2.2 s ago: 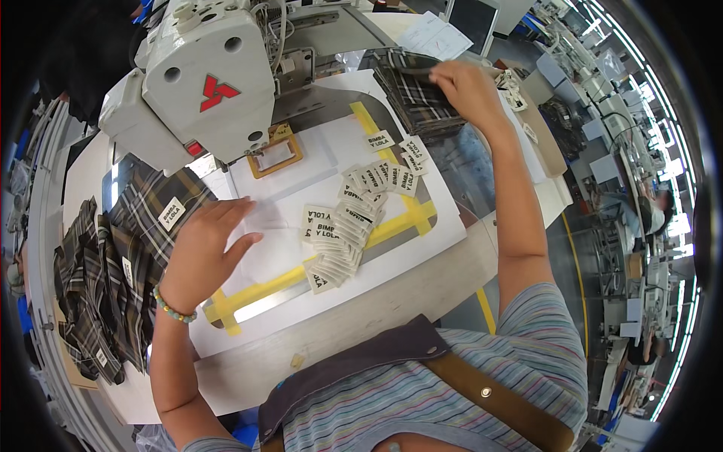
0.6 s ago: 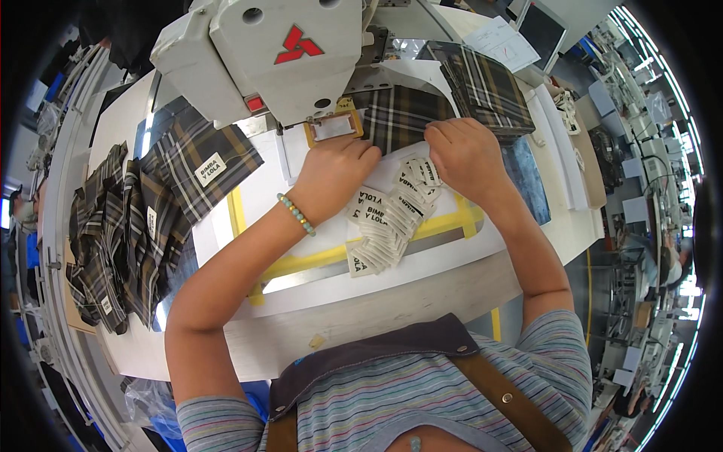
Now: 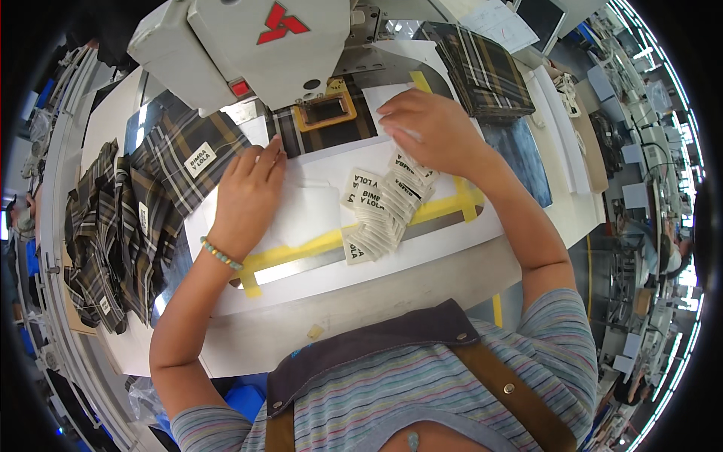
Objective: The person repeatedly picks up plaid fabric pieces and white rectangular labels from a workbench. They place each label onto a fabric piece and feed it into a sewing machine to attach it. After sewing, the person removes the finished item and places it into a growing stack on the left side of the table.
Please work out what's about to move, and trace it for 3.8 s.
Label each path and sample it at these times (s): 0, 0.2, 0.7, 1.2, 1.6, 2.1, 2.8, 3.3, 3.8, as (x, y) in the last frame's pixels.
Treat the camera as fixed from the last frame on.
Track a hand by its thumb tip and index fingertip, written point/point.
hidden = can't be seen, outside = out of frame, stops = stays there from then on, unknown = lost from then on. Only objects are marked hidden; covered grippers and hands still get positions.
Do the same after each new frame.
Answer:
white printed brand label: hidden hidden hidden hidden hidden (436, 114) (345, 191) (350, 112) (321, 114)
left hand: (271, 176)/(278, 155) (278, 187)/(286, 159) (268, 182)/(276, 165) (279, 190)/(287, 168) (275, 189)/(284, 165) (273, 189)/(282, 168) (346, 201)/(349, 187) (295, 153)/(298, 137) (309, 168)/(313, 133)
right hand: (394, 134)/(386, 126) (393, 141)/(377, 117) (393, 148)/(373, 120) (395, 158)/(378, 129) (387, 160)/(380, 132) (443, 111)/(434, 99) (367, 202)/(363, 189) (361, 105)/(361, 101) (332, 105)/(332, 102)

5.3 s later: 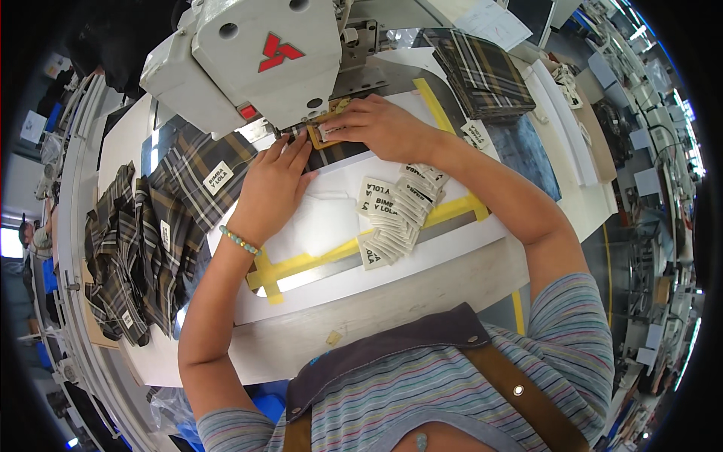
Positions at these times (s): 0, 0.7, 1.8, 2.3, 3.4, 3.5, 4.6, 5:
left hand: (309, 174)/(305, 144) (307, 179)/(294, 141) (302, 180)/(312, 155) (321, 170)/(321, 137) (312, 161)/(315, 130) (310, 161)/(313, 131) (303, 163)/(290, 142) (305, 162)/(292, 156)
right hand: (360, 137)/(331, 138) (357, 134)/(329, 136) (420, 83)/(405, 67) (425, 84)/(411, 63) (423, 92)/(408, 77) (422, 93)/(407, 78) (391, 139)/(384, 126) (374, 153)/(377, 148)

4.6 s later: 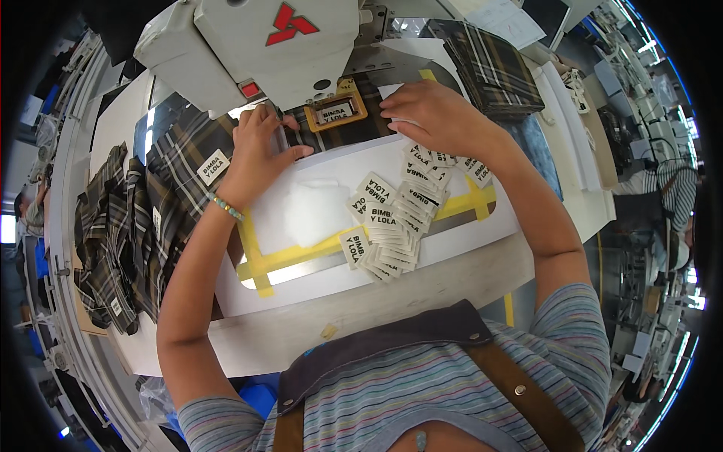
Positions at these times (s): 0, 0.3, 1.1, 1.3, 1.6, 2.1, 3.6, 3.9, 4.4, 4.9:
plaid fabric piece: (337, 118) (335, 122) (221, 157) (216, 156) (215, 149) (206, 155) stops
white printed brand label: (336, 113) (335, 115) (220, 156) (217, 156) (217, 150) (210, 156) stops
pile of printed labels: (401, 215) (401, 215) (401, 215) (401, 215) (396, 210) (415, 202) (419, 173) stops
thin white backing sheet: hidden hidden hidden hidden hidden hidden (314, 204) (315, 195) (313, 156) (365, 118)
left hand: (300, 148)/(287, 126) (302, 147)/(289, 141) (177, 178)/(189, 143) (230, 167)/(221, 132) (230, 165)/(219, 128) (380, 246)/(375, 176) (304, 170)/(311, 137) (298, 154)/(304, 140) (314, 170)/(313, 158) (342, 194)/(353, 162)
right hand: (393, 128)/(387, 114) (375, 141)/(378, 136) (406, 170)/(402, 159) (385, 268)/(363, 242) (379, 290)/(344, 268) (425, 213)/(420, 156) (344, 194)/(336, 173) (329, 193)/(332, 179) (333, 160)/(334, 155) (377, 108)/(376, 105)

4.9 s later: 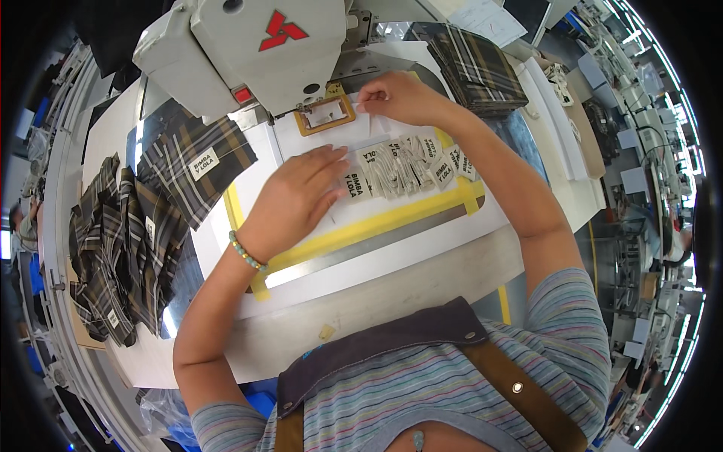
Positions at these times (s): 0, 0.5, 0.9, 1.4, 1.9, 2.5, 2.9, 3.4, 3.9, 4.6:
thin white backing sheet: (352, 122) (339, 113) (334, 115) (327, 117) stops
plaid fabric piece: (478, 69) (478, 69) (478, 69) (478, 69) (478, 69) (478, 69) (478, 69) (471, 60) (447, 59) (379, 99)
left hand: (334, 196)/(343, 164) (355, 205)/(356, 157) (346, 198)/(335, 146) (345, 201)/(333, 149) (350, 193)/(335, 139) (352, 189)/(330, 134) (346, 190)/(325, 135) (368, 217)/(371, 162) (393, 149)/(414, 113) (349, 157)/(357, 149)
right hand: (363, 111)/(363, 108) (360, 116)/(356, 112) (370, 123)/(359, 107) (350, 163)/(342, 128) (352, 159)/(343, 128) (351, 161)/(342, 130) (435, 91)/(435, 77) (480, 80)/(479, 79) (428, 97)/(425, 89) (425, 125)/(423, 121)

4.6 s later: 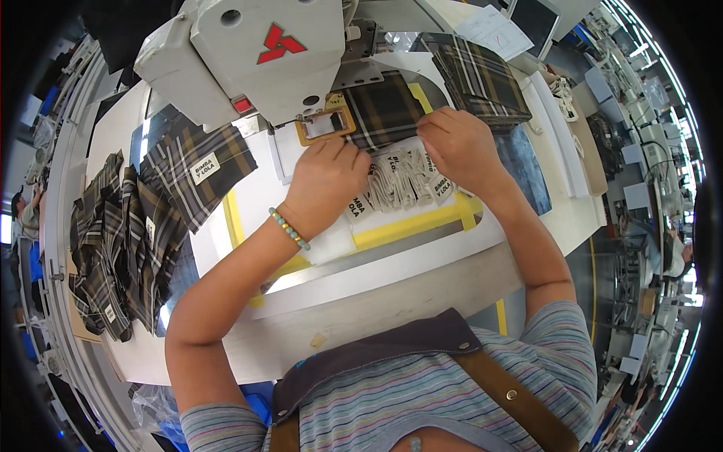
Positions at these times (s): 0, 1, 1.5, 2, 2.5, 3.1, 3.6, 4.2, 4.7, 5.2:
plaid fabric piece: (382, 111) (326, 135) stops
white printed brand label: (357, 208) (357, 208) (357, 208) (357, 208) (357, 208) (364, 202) (326, 171) (338, 122) (325, 128) (324, 129)
left hand: (350, 168)/(357, 160) (281, 206)/(290, 179) (275, 202)/(284, 179) (277, 201)/(287, 177) (279, 201)/(286, 177) (322, 205)/(325, 176) (320, 178)/(318, 169) (309, 168)/(311, 157) (315, 173)/(318, 141) (316, 173)/(318, 138)
right hand: (427, 139)/(426, 135) (391, 161)/(376, 139) (393, 162)/(375, 139) (398, 158)/(380, 142) (361, 189)/(350, 172) (367, 192)/(344, 178) (335, 156)/(325, 131) (348, 114)/(347, 108) (330, 118)/(333, 114) (361, 124)/(348, 124)

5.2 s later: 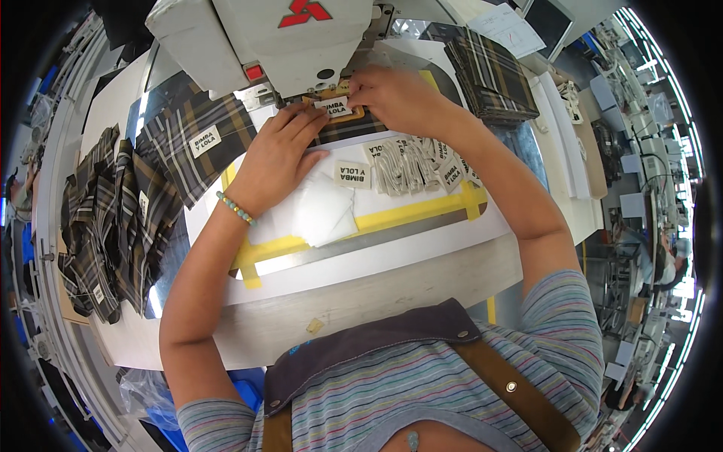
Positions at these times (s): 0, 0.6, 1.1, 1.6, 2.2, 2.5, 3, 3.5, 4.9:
left hand: (320, 153)/(325, 117) (307, 143)/(310, 120) (303, 147)/(306, 116) (299, 149)/(304, 116) (296, 149)/(303, 117) (285, 154)/(290, 121) (246, 154)/(254, 132) (309, 148)/(321, 120) (304, 132)/(315, 104)
right hand: (369, 106)/(356, 106) (352, 120)/(328, 115) (352, 117)/(327, 116) (352, 120)/(328, 115) (348, 121)/(325, 117) (342, 110)/(321, 106) (420, 70)/(410, 58) (426, 69)/(417, 59) (425, 77)/(415, 68)

